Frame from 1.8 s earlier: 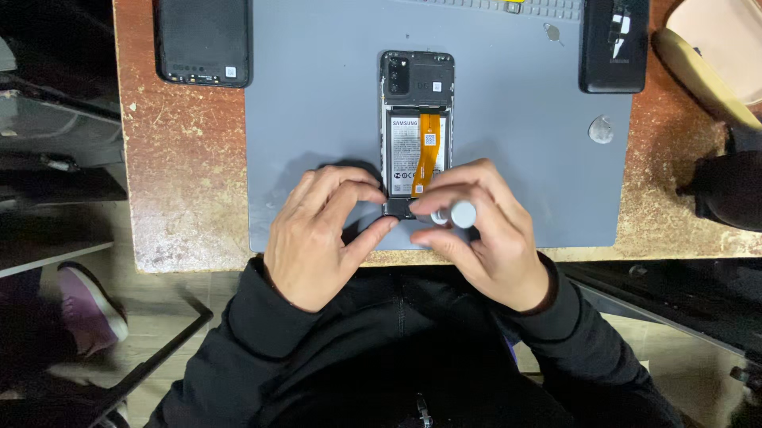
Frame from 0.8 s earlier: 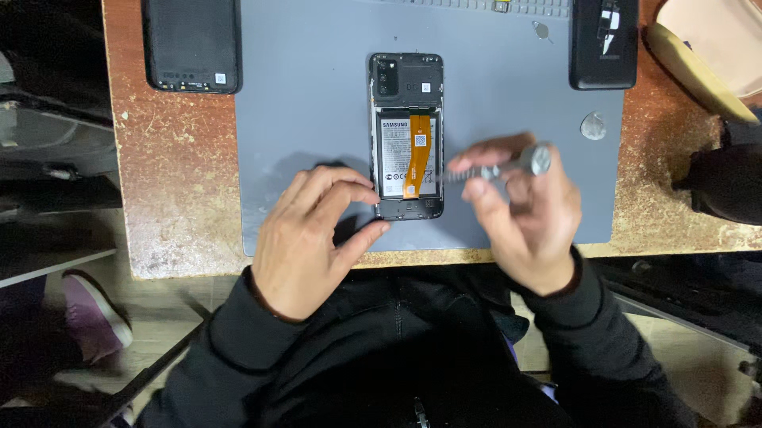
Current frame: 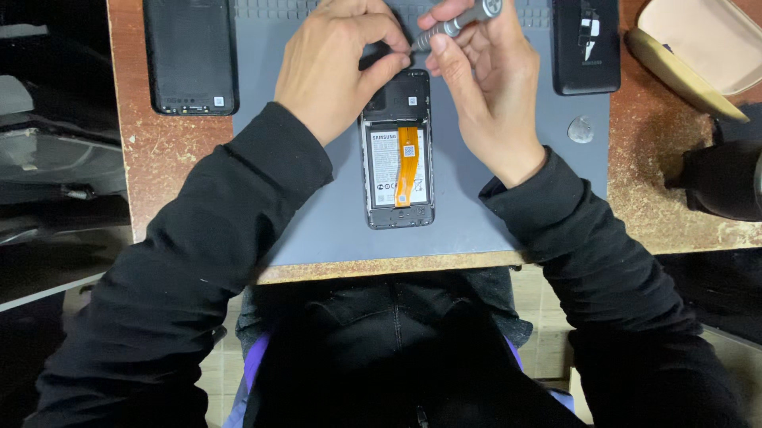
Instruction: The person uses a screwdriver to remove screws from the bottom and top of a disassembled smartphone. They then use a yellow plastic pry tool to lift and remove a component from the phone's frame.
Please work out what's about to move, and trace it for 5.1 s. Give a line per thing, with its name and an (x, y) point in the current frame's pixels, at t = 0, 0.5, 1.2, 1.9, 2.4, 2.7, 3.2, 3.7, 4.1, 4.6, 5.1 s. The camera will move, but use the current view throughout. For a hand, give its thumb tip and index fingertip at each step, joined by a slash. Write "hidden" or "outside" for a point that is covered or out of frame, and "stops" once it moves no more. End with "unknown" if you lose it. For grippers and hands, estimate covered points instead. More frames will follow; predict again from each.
silver precision screwdriver: (452, 26) (481, 154) (458, 218) (449, 218) (442, 218) (454, 209) (455, 218) (446, 217) (440, 228) (445, 221) (440, 221)
left hand: (402, 54)/(398, 57) (393, 52)/(399, 54) (399, 203)/(396, 187) (397, 224)/(397, 202) stops
right hand: (440, 35)/(443, 22) (466, 156)/(476, 144) (441, 226)/(442, 209) (431, 226)/(433, 209) (417, 227)/(433, 208) (429, 219)/(439, 203) (432, 222)/(445, 206) (427, 223)/(421, 208) (424, 231)/(417, 220) (412, 238)/(419, 213) (423, 228)/(427, 213)

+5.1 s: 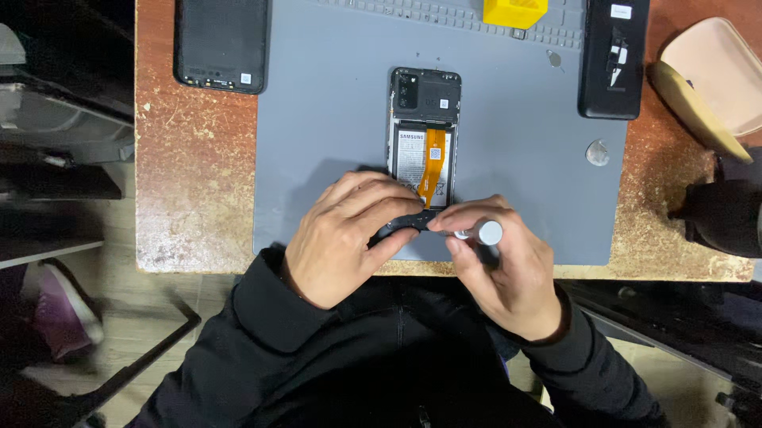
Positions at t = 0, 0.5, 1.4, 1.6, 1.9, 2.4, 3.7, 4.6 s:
silver precision screwdriver: (468, 233) (466, 239) (471, 241) (467, 233) (469, 230) (466, 236) (467, 236) (489, 227)
right hand: (449, 237)/(455, 224) (437, 241)/(441, 227) (432, 248)/(444, 226) (449, 237)/(446, 222) (457, 233)/(455, 222) (436, 241)/(440, 224) (440, 241)/(455, 221) (470, 231)/(479, 225)

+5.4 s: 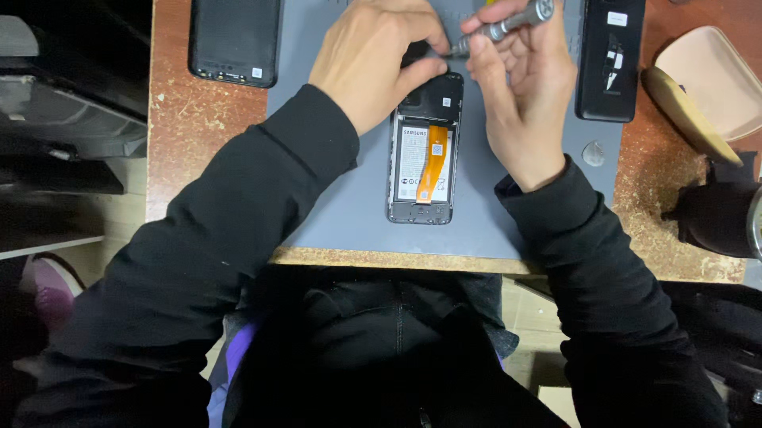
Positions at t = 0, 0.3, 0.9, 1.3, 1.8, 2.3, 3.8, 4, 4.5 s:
silver precision screwdriver: (500, 29) (518, 36) (489, 209) (463, 217) (444, 216) (437, 214) (428, 213) (423, 226) (434, 212)
left hand: (443, 62)/(437, 51) (440, 55)/(436, 63) (420, 120)/(404, 117) (395, 201)/(391, 187) (390, 214)/(386, 198) (389, 213)/(378, 209) stops
right hand: (479, 35)/(487, 23) (495, 40)/(502, 32) (469, 212)/(476, 201) (440, 223)/(448, 210) (422, 221)/(430, 208) (419, 221)/(434, 201) (420, 218)/(411, 206) (393, 235)/(406, 209) (420, 217)/(416, 208)

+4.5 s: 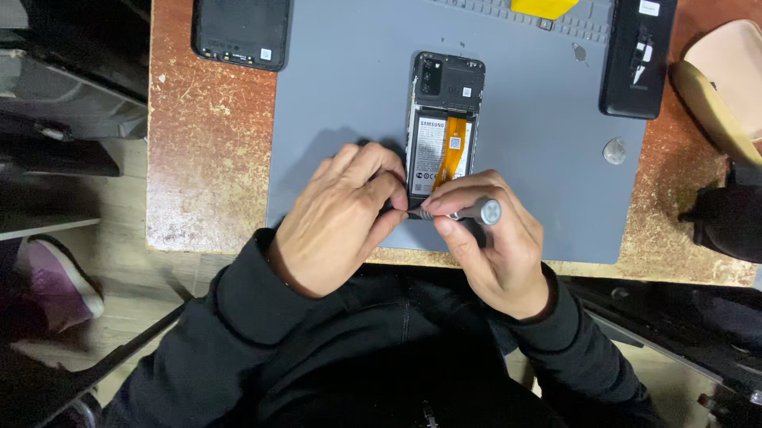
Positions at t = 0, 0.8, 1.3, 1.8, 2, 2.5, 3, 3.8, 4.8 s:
silver precision screwdriver: (456, 213) (476, 214) (485, 219) (484, 220) (488, 221) (470, 218) (477, 202) (531, 209) (514, 214)
left hand: (401, 208)/(393, 207) (404, 211)/(400, 204) (405, 206)/(396, 205) (393, 212)/(392, 207) (400, 212)/(395, 207) (406, 212)/(400, 209) (398, 208)/(397, 206) (438, 35)/(434, 44) (427, 187)/(413, 185)
right hand: (442, 218)/(436, 208) (462, 216)/(457, 207) (471, 221)/(466, 211) (472, 222)/(467, 213) (475, 224)/(468, 214) (459, 220)/(456, 209) (466, 202)/(461, 194) (524, 205)/(524, 201) (496, 211)/(499, 205)

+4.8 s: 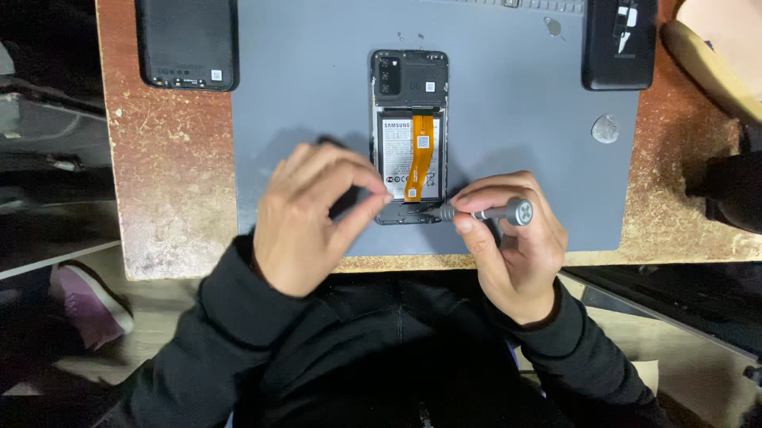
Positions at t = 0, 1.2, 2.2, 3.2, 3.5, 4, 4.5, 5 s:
silver precision screwdriver: (481, 213) (508, 205) (506, 224) (477, 230) (483, 232) (485, 234) (491, 219) (483, 236)
left hand: (389, 193)/(376, 191) (413, 218)/(410, 206) stops
right hand: (462, 213)/(466, 204) (488, 202)/(495, 195) (485, 221)/(493, 214) (469, 243)/(446, 225) (452, 238)/(444, 218) (454, 232)/(462, 220) (471, 224)/(485, 198) (453, 239)/(458, 217)

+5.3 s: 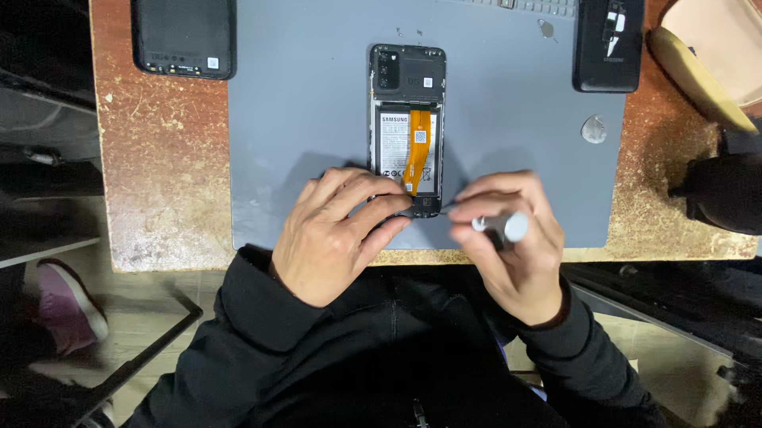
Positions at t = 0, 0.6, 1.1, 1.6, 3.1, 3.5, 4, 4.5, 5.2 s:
silver precision screwdriver: (487, 224) (486, 220) (474, 224) (483, 218) (480, 233) (482, 223) (481, 213) (492, 212) (470, 211)
right hand: (467, 220)/(462, 211) (472, 224)/(476, 209) (445, 228)/(456, 210) (473, 222)/(467, 205) (444, 235)/(452, 210) (449, 225)/(458, 206) (452, 223)/(464, 208) (482, 217)/(490, 203) (457, 212)/(457, 204)

